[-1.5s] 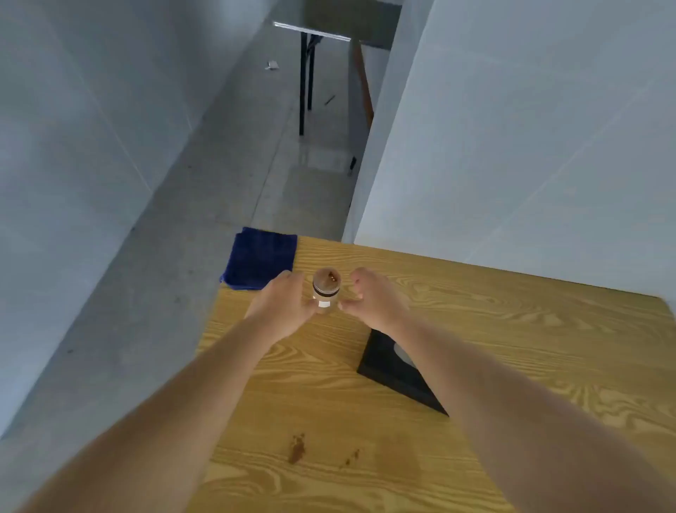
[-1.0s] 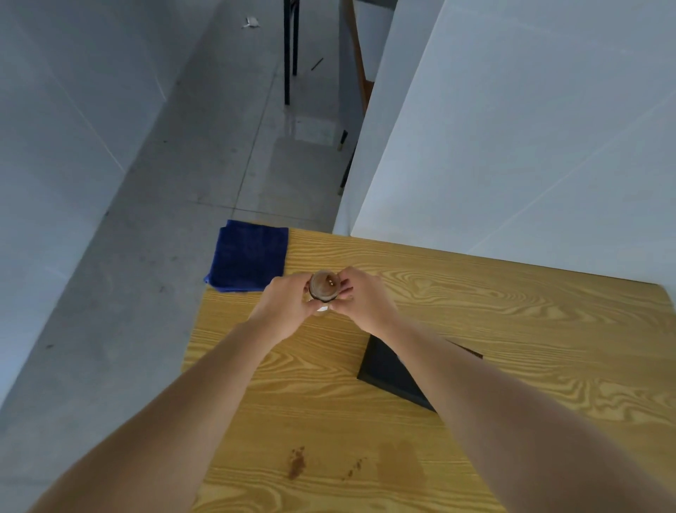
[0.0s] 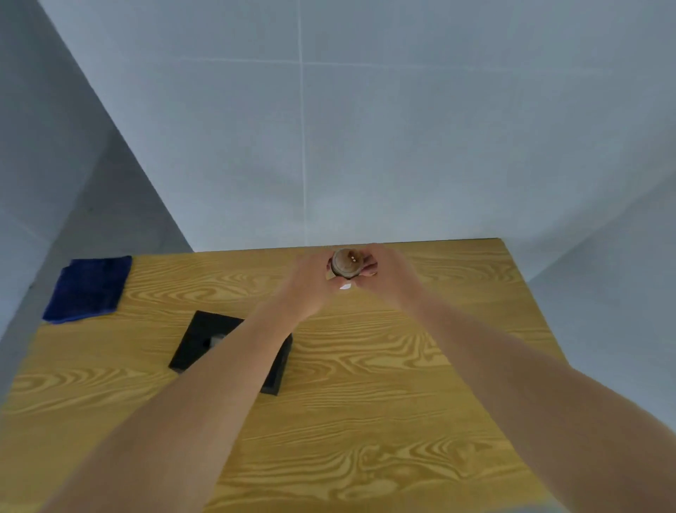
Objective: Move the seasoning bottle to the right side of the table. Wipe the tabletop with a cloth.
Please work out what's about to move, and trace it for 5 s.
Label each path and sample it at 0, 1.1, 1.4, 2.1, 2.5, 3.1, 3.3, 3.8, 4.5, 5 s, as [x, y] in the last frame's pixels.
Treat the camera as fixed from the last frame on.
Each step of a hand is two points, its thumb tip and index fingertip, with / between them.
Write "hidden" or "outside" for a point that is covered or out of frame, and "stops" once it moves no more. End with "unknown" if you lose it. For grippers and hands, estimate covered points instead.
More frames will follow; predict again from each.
seasoning bottle with brown powder: [346, 267] [448, 332] [444, 339] stops
dark blue cloth: [89, 288] [89, 288] [89, 288] [89, 288] [89, 288] [98, 285] [100, 286] [95, 296] [54, 392] [18, 487]
left hand: [346, 280]/[344, 264] [450, 346]/[440, 331] [412, 326]/[393, 293] [121, 323]/[90, 294] [57, 332]/[43, 307] [111, 277]/[102, 258] [117, 277]/[107, 258] [115, 289]/[109, 268] [78, 386]/[73, 354] [47, 478]/[41, 435]
right hand: [355, 284]/[357, 264] [455, 349]/[460, 325] [423, 323]/[433, 284] [168, 315]/[186, 268] [90, 331]/[122, 291] [103, 344]/[141, 302] [105, 344]/[141, 303] [107, 345]/[144, 305] [104, 376]/[140, 334] [97, 398]/[135, 353]

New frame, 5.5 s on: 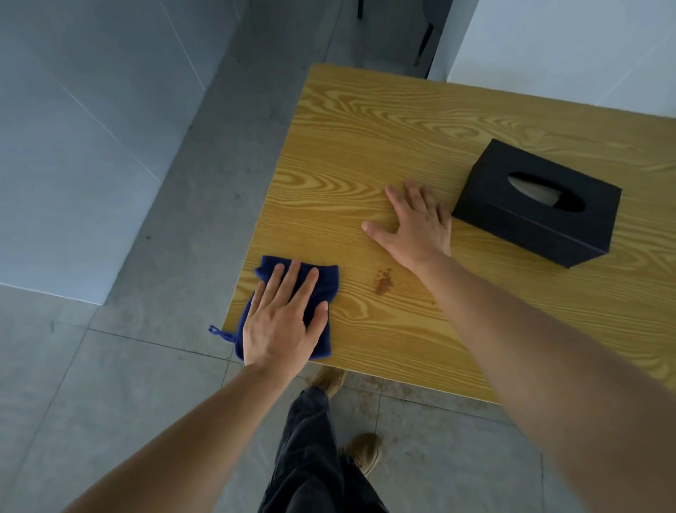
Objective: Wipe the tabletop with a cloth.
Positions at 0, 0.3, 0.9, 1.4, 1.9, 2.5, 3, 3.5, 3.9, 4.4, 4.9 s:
dark blue cloth: [289, 306] [316, 309] [390, 148] [393, 127] [396, 132] [392, 242] [395, 343] [468, 397] [433, 236] [424, 259] [410, 351]
left hand: [320, 301]/[308, 270] [318, 285]/[314, 269] [353, 139]/[337, 118] [341, 169]/[319, 139] [341, 170]/[320, 142] [321, 237]/[304, 203] [342, 260]/[321, 225] [378, 272]/[353, 232] [375, 270]/[354, 232] [368, 268]/[354, 233] [374, 267]/[355, 232]
right hand: [365, 221]/[392, 185] [368, 220]/[396, 184] [389, 192]/[431, 158] [358, 122]/[381, 101] [359, 130]/[385, 105] [347, 244]/[375, 207] [364, 353]/[376, 312] [474, 378]/[461, 385] [432, 224]/[435, 221] [397, 268]/[409, 234] [393, 369]/[390, 329]

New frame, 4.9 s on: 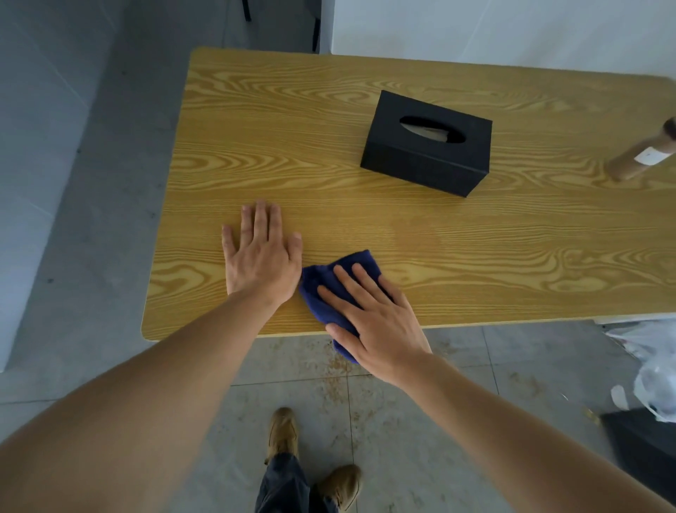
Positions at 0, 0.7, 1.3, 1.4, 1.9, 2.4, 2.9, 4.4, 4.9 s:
dark blue cloth: [344, 298] [415, 218] [402, 227] [411, 237] [442, 291] [547, 233] [508, 197] [558, 180] [535, 183]
left hand: [294, 230]/[270, 202] [344, 243]/[314, 208] [340, 242]/[314, 209] [339, 243]/[313, 209] [405, 228]/[381, 197] [419, 233]/[382, 202] [419, 233]/[383, 201] [494, 235]/[451, 210] [492, 235]/[451, 209]
right hand: [331, 319]/[322, 285] [414, 210]/[407, 199] [381, 235]/[386, 203] [390, 247]/[396, 214] [437, 303]/[430, 280] [546, 222]/[537, 229] [484, 210]/[484, 183] [564, 168]/[548, 167] [520, 200]/[504, 174]

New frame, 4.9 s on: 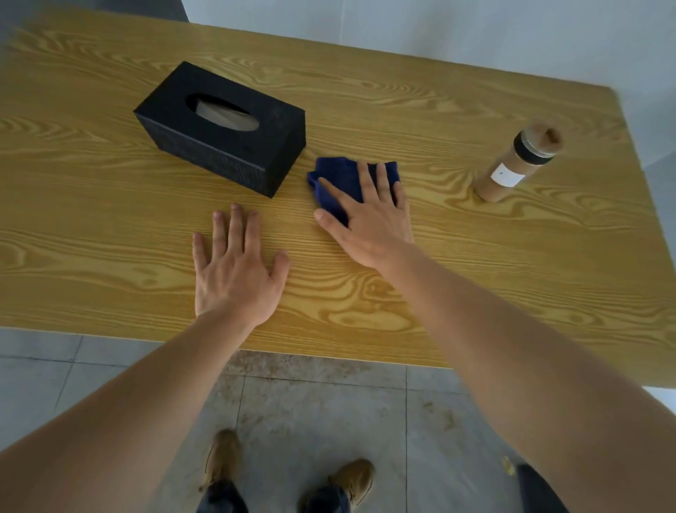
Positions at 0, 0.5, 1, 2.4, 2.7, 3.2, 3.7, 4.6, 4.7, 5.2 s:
dark blue cloth: [352, 190] [356, 281] [414, 354] [428, 314] [451, 359] [556, 262] [527, 232] [488, 350] [513, 355] [600, 228]
left hand: [280, 246]/[247, 209] [281, 244]/[256, 212] [358, 257]/[341, 216] [381, 254]/[367, 217] [419, 265]/[407, 226] [418, 264]/[394, 222] [419, 263]/[396, 221] [445, 267]/[424, 226] [456, 273]/[433, 229] [461, 278]/[433, 231]
right hand: [318, 208]/[325, 176] [332, 312]/[328, 270] [411, 346]/[403, 347] [409, 341]/[408, 296] [448, 367]/[432, 350] [571, 233]/[542, 246] [489, 236]/[501, 210] [486, 359]/[472, 343] [516, 350]/[499, 350] [609, 215]/[592, 225]

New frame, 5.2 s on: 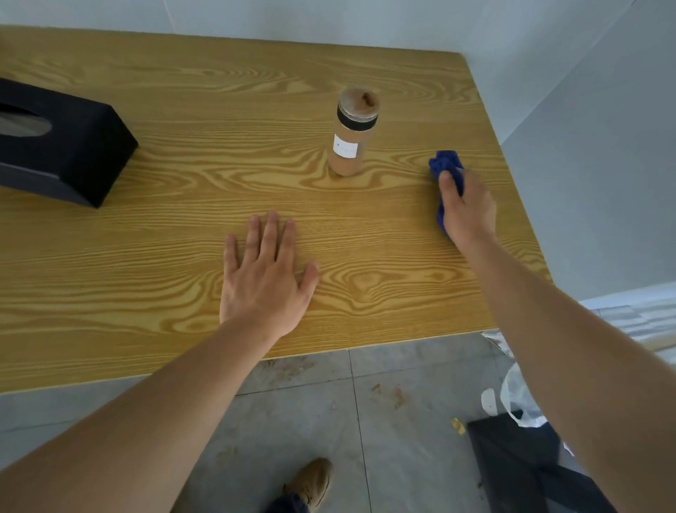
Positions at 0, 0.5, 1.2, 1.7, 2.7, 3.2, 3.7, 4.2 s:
dark blue cloth: [447, 185] [424, 207] [382, 320] [135, 358] outside outside outside [3, 142]
left hand: [314, 257]/[286, 215] [312, 258]/[284, 216] [286, 359]/[297, 335] outside outside outside outside outside
right hand: [449, 172]/[442, 184] [398, 220]/[402, 191] [377, 343]/[370, 337] outside outside outside outside outside

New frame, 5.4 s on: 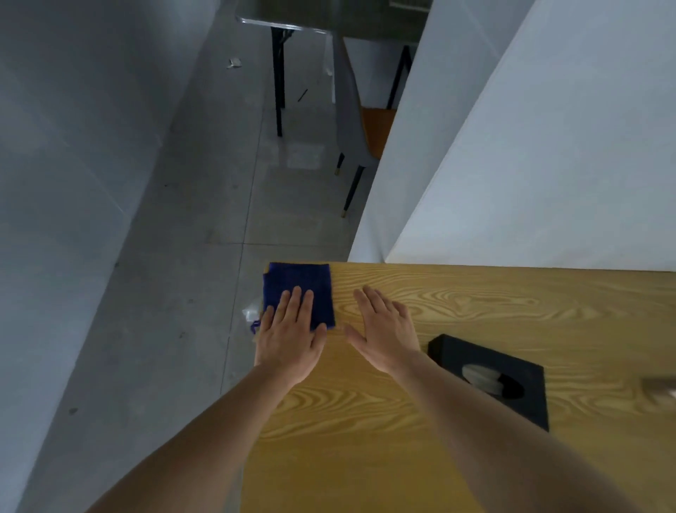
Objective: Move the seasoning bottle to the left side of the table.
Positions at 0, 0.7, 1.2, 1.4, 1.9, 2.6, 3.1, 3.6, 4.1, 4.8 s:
seasoning bottle with brown powder: [660, 389] [660, 389] [660, 389] [660, 389] [660, 389] [665, 377] [653, 343] [519, 306] [398, 293] [352, 300]
left hand: [322, 321]/[304, 288] [615, 483]/[571, 450] outside outside outside outside outside [552, 327]/[538, 313] [412, 308]/[404, 295] [356, 311]/[349, 299]
right hand: [344, 321]/[358, 288] [650, 506]/[643, 451] outside outside outside outside outside [559, 332]/[552, 305] [413, 315]/[414, 293] [364, 313]/[365, 296]

